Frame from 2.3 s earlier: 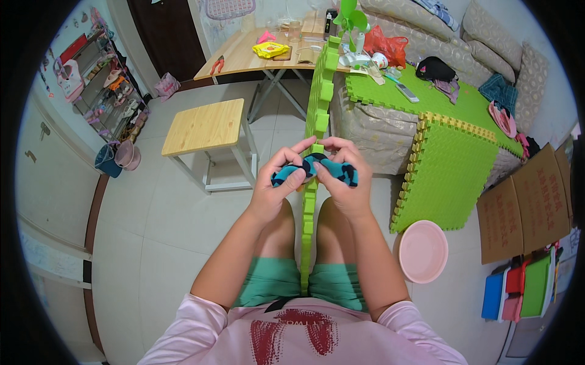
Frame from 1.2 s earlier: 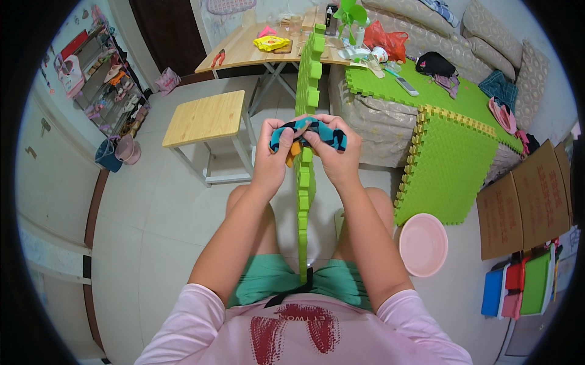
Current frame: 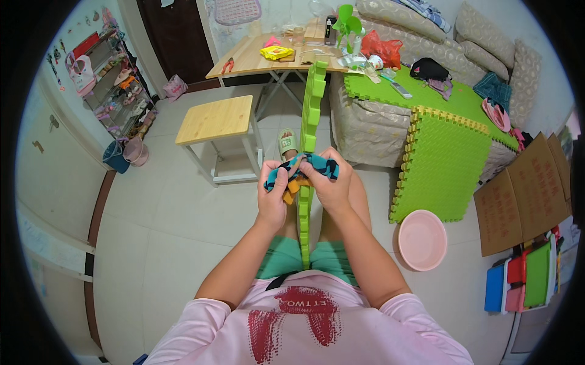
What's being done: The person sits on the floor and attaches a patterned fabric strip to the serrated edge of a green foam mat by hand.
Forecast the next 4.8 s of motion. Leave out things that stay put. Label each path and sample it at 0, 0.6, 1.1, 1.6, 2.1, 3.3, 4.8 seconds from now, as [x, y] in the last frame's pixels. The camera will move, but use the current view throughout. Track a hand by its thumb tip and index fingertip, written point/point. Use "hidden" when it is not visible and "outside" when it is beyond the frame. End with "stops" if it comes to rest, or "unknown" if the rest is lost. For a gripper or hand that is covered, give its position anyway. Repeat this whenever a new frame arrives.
teal, black and orange patterned cloth: [301, 172] [310, 163] [306, 157] [304, 154] [293, 155] [301, 163] [300, 151]
green interlocking foam mat: [306, 164] [301, 157] [305, 151] [302, 151] [295, 152] [299, 153] [295, 142]
left hand: [280, 166]/[284, 169] [284, 149]/[283, 151] [289, 144]/[288, 145] [292, 138]/[288, 139] [281, 139]/[280, 143] [288, 152]/[285, 155] [298, 161]/[288, 139]
right hand: [302, 164]/[317, 168] [327, 161]/[334, 156] [316, 154]/[321, 147] [313, 152]/[316, 146] [305, 157]/[306, 147] [314, 162]/[311, 158] [300, 159]/[302, 139]

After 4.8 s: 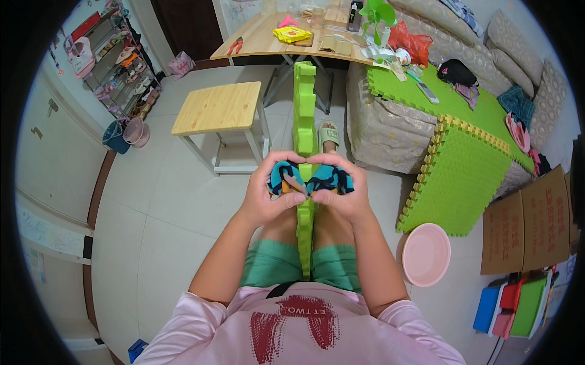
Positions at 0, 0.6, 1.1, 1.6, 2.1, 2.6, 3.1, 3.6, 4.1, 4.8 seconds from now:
teal, black and orange patterned cloth: [311, 180] [312, 175] [312, 175] [356, 193] [352, 170] [343, 158] [332, 160] [329, 168] stops
green interlocking foam mat: [305, 166] [309, 167] [307, 167] [354, 170] [343, 156] [338, 152] [335, 156] [334, 162] stops
left hand: [308, 194]/[297, 162] [307, 163]/[304, 155] [307, 166]/[303, 155] [354, 186]/[347, 176] [341, 153]/[337, 153] [333, 146]/[324, 146] [329, 147]/[323, 148] [311, 167]/[319, 161] [316, 179]/[324, 169] [321, 183]/[322, 163]
right hand: [311, 189]/[315, 163] [314, 161]/[320, 158] [315, 162]/[322, 161] [359, 180]/[368, 183] [383, 154]/[379, 151] [365, 144]/[359, 152] [350, 147]/[342, 151] [362, 148]/[346, 154] [327, 186]/[331, 172] [320, 175]/[326, 166]

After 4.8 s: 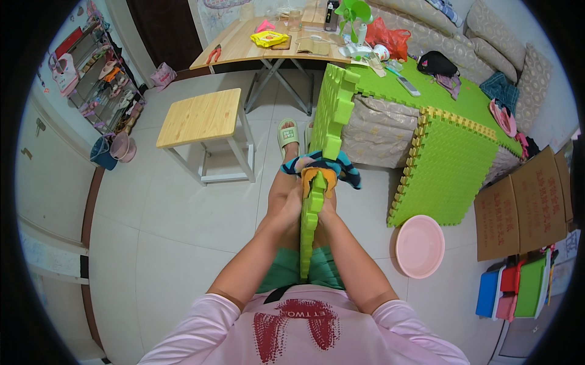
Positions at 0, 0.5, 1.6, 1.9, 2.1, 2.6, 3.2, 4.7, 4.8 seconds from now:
teal, black and orange patterned cloth: [319, 170] [318, 168] [325, 170] [308, 171] [313, 172] [316, 164] [314, 172] [324, 180] [324, 180]
left hand: [308, 184]/[308, 164] [308, 174]/[311, 164] [272, 162]/[273, 148] [303, 167]/[295, 156] [310, 176]/[295, 168] [308, 158]/[300, 159] [303, 162]/[298, 165] [309, 180]/[300, 176] [307, 181]/[300, 175]
right hand: [307, 177]/[312, 167] [316, 172]/[314, 163] [350, 181]/[349, 172] [339, 166]/[348, 145] [321, 174]/[331, 172] [338, 149]/[348, 155] [328, 167]/[338, 175] [351, 176]/[359, 184] [354, 176]/[361, 183]

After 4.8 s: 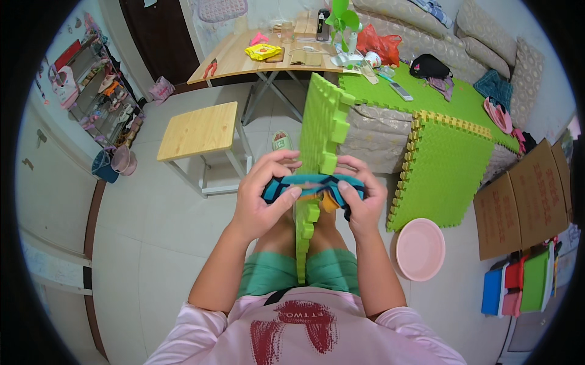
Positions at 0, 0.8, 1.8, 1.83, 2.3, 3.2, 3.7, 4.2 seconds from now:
teal, black and orange patterned cloth: [313, 188] [313, 170] [308, 167] [307, 170] [307, 164] [297, 179] [289, 144] [291, 145]
green interlocking foam mat: [315, 169] [307, 168] [300, 170] [300, 171] [302, 173] [292, 171] [287, 168] [288, 168]
left hand: [296, 190]/[289, 185] [308, 170]/[306, 151] [302, 161]/[300, 153] [302, 163]/[300, 156] [281, 141]/[287, 146] [280, 197]/[279, 170] [279, 147]/[269, 139] [281, 146]/[274, 140]
right hand: [342, 183]/[348, 189] [312, 168]/[321, 150] [309, 164]/[317, 158] [308, 168]/[316, 161] [327, 159]/[332, 145] [322, 183]/[327, 174] [306, 141]/[305, 138] [304, 143]/[308, 148]

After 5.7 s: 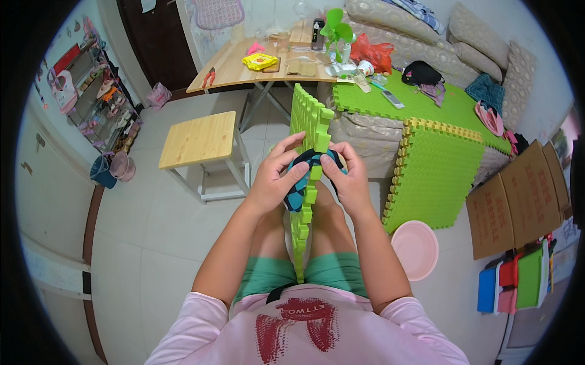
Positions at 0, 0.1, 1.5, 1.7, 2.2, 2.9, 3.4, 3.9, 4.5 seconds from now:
teal, black and orange patterned cloth: [309, 166] [309, 165] [313, 170] [311, 168] [303, 174] [295, 187] [289, 166] [291, 156] [288, 157]
green interlocking foam mat: [308, 178] [308, 177] [312, 183] [310, 190] [301, 205] [291, 211] [290, 190] [292, 173] [291, 172]
left hand: [307, 166]/[306, 167] [309, 167]/[309, 165] [310, 174]/[302, 166] [299, 171]/[290, 166] [295, 181]/[285, 178] [291, 196]/[278, 196] [283, 177]/[275, 174] [277, 151]/[277, 148] [279, 157]/[277, 156]
right hand: [323, 159]/[324, 160] [322, 158]/[326, 160] [336, 170]/[331, 160] [329, 172]/[327, 171] [323, 174]/[318, 163] [308, 190]/[315, 197] [304, 169]/[305, 165] [306, 161]/[305, 165] [303, 162]/[303, 168]

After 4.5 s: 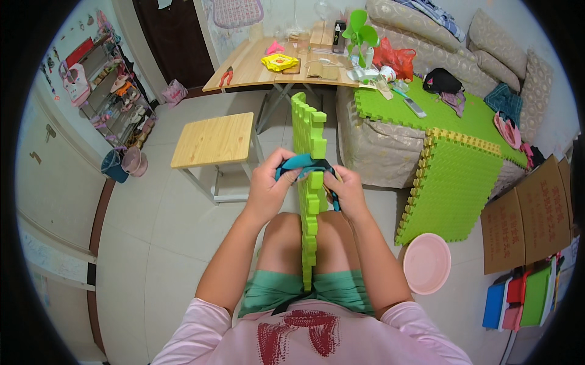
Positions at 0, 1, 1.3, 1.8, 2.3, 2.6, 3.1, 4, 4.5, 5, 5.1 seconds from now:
teal, black and orange patterned cloth: [308, 167] [328, 157] [331, 160] [334, 169] [329, 138] [325, 135] [324, 139] [332, 142] [332, 149] [338, 115] [341, 118]
green interlocking foam mat: [311, 183] [329, 179] [329, 179] [330, 181] [328, 179] [322, 179] [324, 179] [329, 179] stops
left hand: [300, 168]/[297, 166] [332, 163]/[323, 142] [336, 162]/[328, 145] [337, 168]/[333, 147] [325, 131]/[312, 135] [320, 131]/[308, 130] [316, 137]/[296, 145] [328, 137]/[313, 141] [326, 144]/[310, 146] [329, 114]/[317, 119] [327, 112]/[320, 119]
right hand: [324, 173]/[323, 179] [343, 162]/[340, 152] [346, 165]/[341, 150] [346, 169]/[347, 158] [339, 139]/[345, 146] [341, 135]/[353, 145] [340, 140]/[352, 148] [351, 141]/[357, 154] [352, 147]/[353, 151] [356, 113]/[363, 129] [364, 110]/[363, 120]

